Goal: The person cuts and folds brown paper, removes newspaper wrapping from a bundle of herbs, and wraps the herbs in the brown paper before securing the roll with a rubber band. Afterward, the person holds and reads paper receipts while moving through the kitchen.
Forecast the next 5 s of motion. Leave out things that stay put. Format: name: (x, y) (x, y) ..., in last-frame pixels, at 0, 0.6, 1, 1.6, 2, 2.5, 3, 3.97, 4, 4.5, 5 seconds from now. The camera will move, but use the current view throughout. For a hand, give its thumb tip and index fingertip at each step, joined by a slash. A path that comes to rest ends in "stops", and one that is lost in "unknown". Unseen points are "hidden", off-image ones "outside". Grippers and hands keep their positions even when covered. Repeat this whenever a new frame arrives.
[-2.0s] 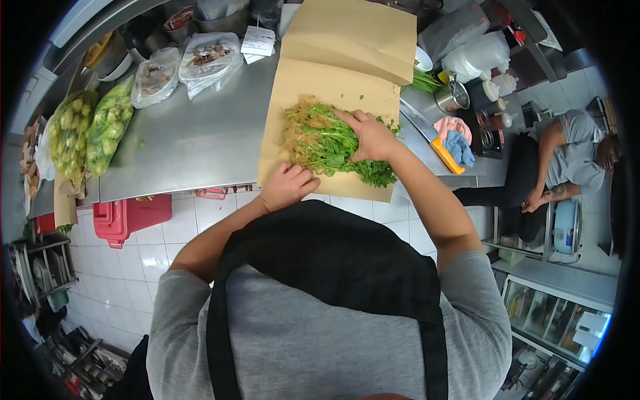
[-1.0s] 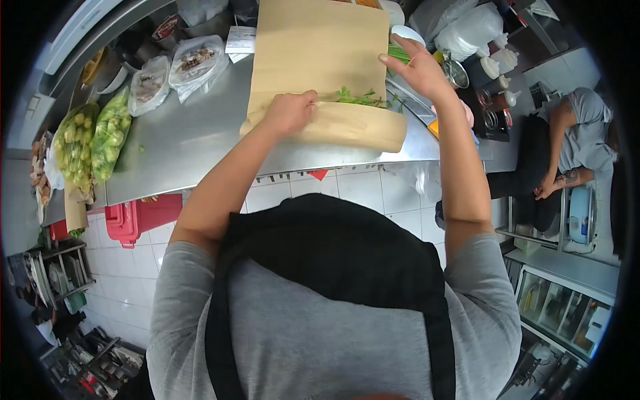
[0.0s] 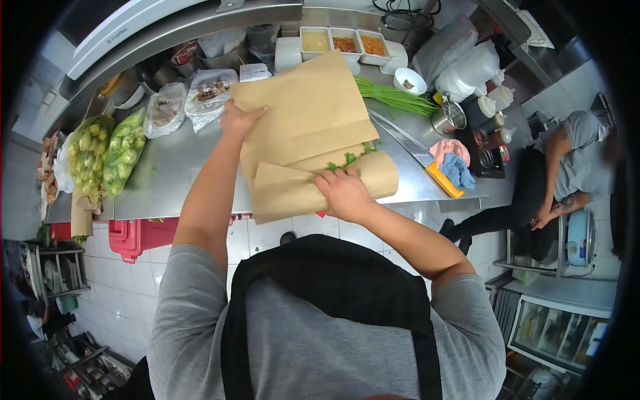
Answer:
brown paper sheet: (310, 135) (333, 126) (332, 115) (323, 129) (321, 132) (327, 134) (328, 119) (328, 161) (327, 164) (327, 152) (327, 143)
bunch of leafy green herbs: (350, 158) (390, 178) (388, 162) hidden hidden hidden hidden hidden hidden hidden hidden
left hand: (263, 111)/(235, 104) (290, 50)/(294, 42) (317, 171)/(327, 120) (319, 202)/(327, 161) (326, 198)/(322, 163) (335, 209)/(331, 173) (334, 176)/(331, 147) (319, 212)/(323, 178) (318, 209)/(321, 176) (324, 169)/(322, 147) (322, 131)/(316, 120)
right hand: (329, 209)/(323, 184) (346, 211)/(344, 187) (341, 199)/(337, 174) (350, 200)/(335, 176) (346, 198)/(337, 160) (349, 205)/(343, 178) (343, 188)/(340, 156) (332, 208)/(333, 174) (333, 211)/(333, 177) (334, 170)/(335, 147) (329, 124)/(326, 115)

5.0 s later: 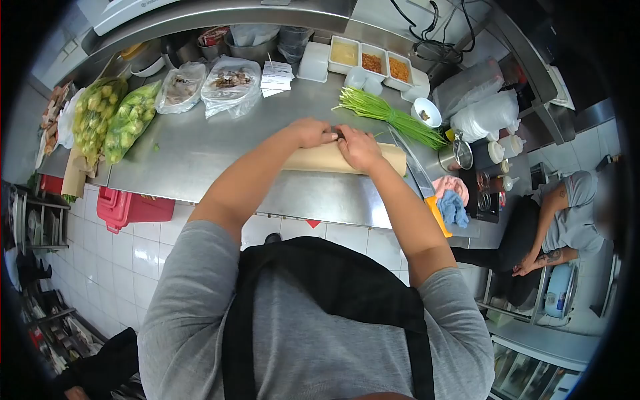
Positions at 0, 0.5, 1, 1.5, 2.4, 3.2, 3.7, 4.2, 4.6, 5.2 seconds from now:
brown paper sheet: (335, 158) (343, 189) (434, 382) outside (459, 234) (473, 308) (420, 295) (302, 342) (240, 277) (47, 182)
thin red rubber band: hidden hidden (387, 259) (431, 248) (380, 211) (385, 210) hidden hidden hidden hidden
left hand: (333, 146)/(329, 133) (313, 189)/(318, 161) (367, 238)/(385, 240) (421, 241)/(419, 236) (327, 238)/(339, 242) (359, 184)/(378, 152) (345, 208)/(362, 170) (312, 212)/(307, 198) (237, 208)/(241, 167) (119, 172)/(94, 149)
right hand: (342, 140)/(341, 130) (330, 192)/(320, 148) (366, 282)/(327, 244) (387, 305)/(340, 244) (447, 194)/(423, 161) (381, 226)/(374, 183) (358, 210)/(354, 182) (320, 232)/(310, 189) (258, 178)/(252, 145) (109, 159)/(123, 123)

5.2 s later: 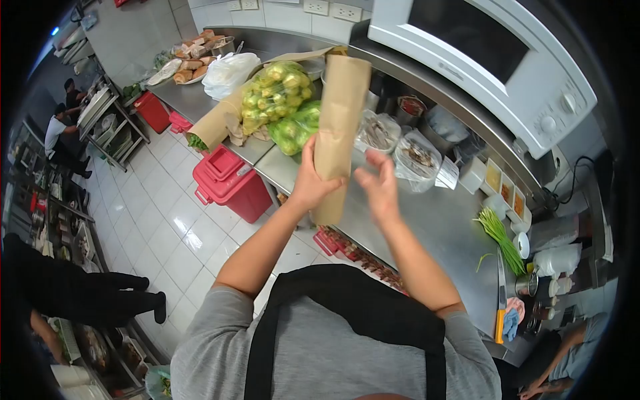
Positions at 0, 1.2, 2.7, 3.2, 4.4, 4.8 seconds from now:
brown paper sheet: (337, 138) (238, 101) (231, 94) stops
white paper receipt: hidden hidden hidden (585, 282) (257, 337) (153, 296)
white paper receipt: hidden hidden hidden (586, 250) (247, 342) (146, 305)
left hand: (344, 181)/(320, 136) (236, 96)/(237, 65) (579, 273)/(582, 252) (593, 241)/(592, 229) (253, 343)/(245, 325) (132, 310)/(144, 284)
right hand: (356, 167)/(374, 144) (529, 264)/(547, 251) unknown

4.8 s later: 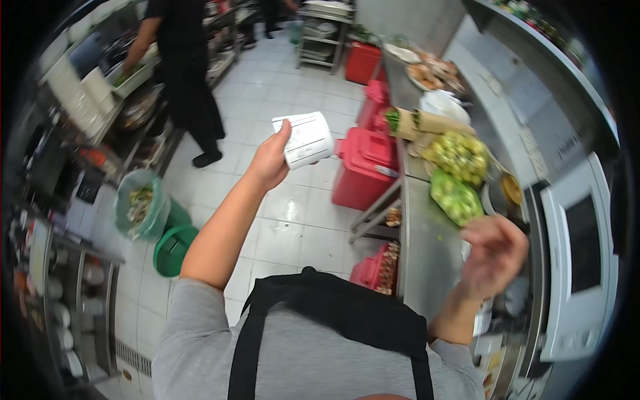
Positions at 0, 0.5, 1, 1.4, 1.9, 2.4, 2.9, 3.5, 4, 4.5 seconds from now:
white paper receipt: (308, 139) (276, 158) (165, 127) (123, 148) (73, 268) (43, 312) hidden hidden hidden hidden
white paper receipt: (295, 135) (266, 153) (195, 83) (173, 120) (133, 202) (103, 218) (82, 230) (99, 227) (121, 224) (145, 168)
left hand: (286, 122)/(311, 127) (270, 150)/(279, 153) (160, 128)/(163, 132) (113, 152)/(118, 151) (67, 275)/(71, 270) (39, 315)/(40, 319) unknown
right hand: (504, 277)/(483, 223) (308, 128)/(270, 160) (202, 79)/(196, 80) (177, 111)/(171, 116) (134, 195)/(131, 198) (178, 200)/(178, 199) (81, 228)/(82, 226) (123, 244)/(128, 239) (121, 230)/(124, 225) (149, 174)/(151, 165)

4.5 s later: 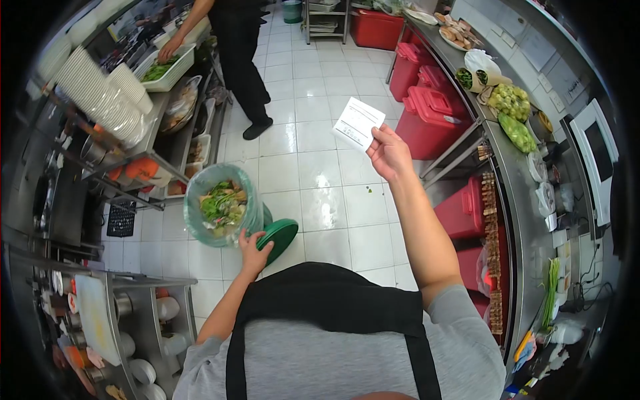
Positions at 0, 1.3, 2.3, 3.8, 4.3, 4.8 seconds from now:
white paper receipt: (359, 124) (333, 27) outside hidden hidden hidden
left hand: (273, 245)/(265, 235) (328, 30)/(320, 28) (279, 0)/(275, 3) (314, 25)/(316, 26) (353, 34)/(355, 34) (376, 51)/(377, 52)
right hand: (375, 128)/(368, 119) (341, 25)/(340, 25) outside (220, 14)/(221, 15) (293, 41)/(292, 43) (291, 72)/(289, 75)

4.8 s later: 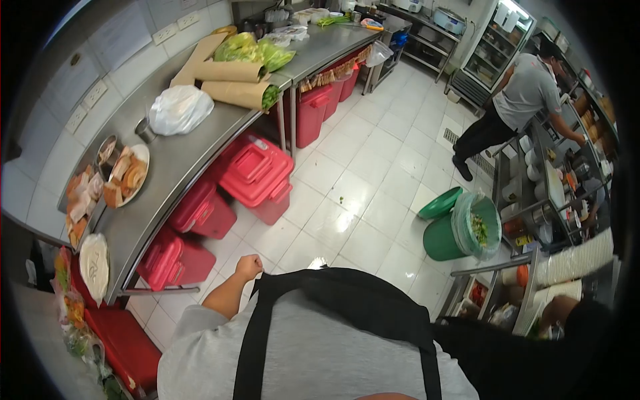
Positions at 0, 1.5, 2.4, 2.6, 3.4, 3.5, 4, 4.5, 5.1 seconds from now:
left hand: (261, 267)/(259, 266) (301, 52)/(301, 51) (300, 52)/(299, 51) (308, 56)/(307, 55) (351, 38)/(350, 37) (370, 40)/(369, 39) (387, 45)/(387, 46) (370, 16)/(368, 16) (364, 9)/(361, 8)
right hand: (394, 314)/(395, 313) (412, 88)/(412, 89) (394, 83)/(393, 84) (394, 86)/(393, 86) (425, 95)/(425, 97) (429, 93)/(429, 95) (427, 75)/(426, 77) (421, 65)/(420, 68) (399, 53)/(399, 56)

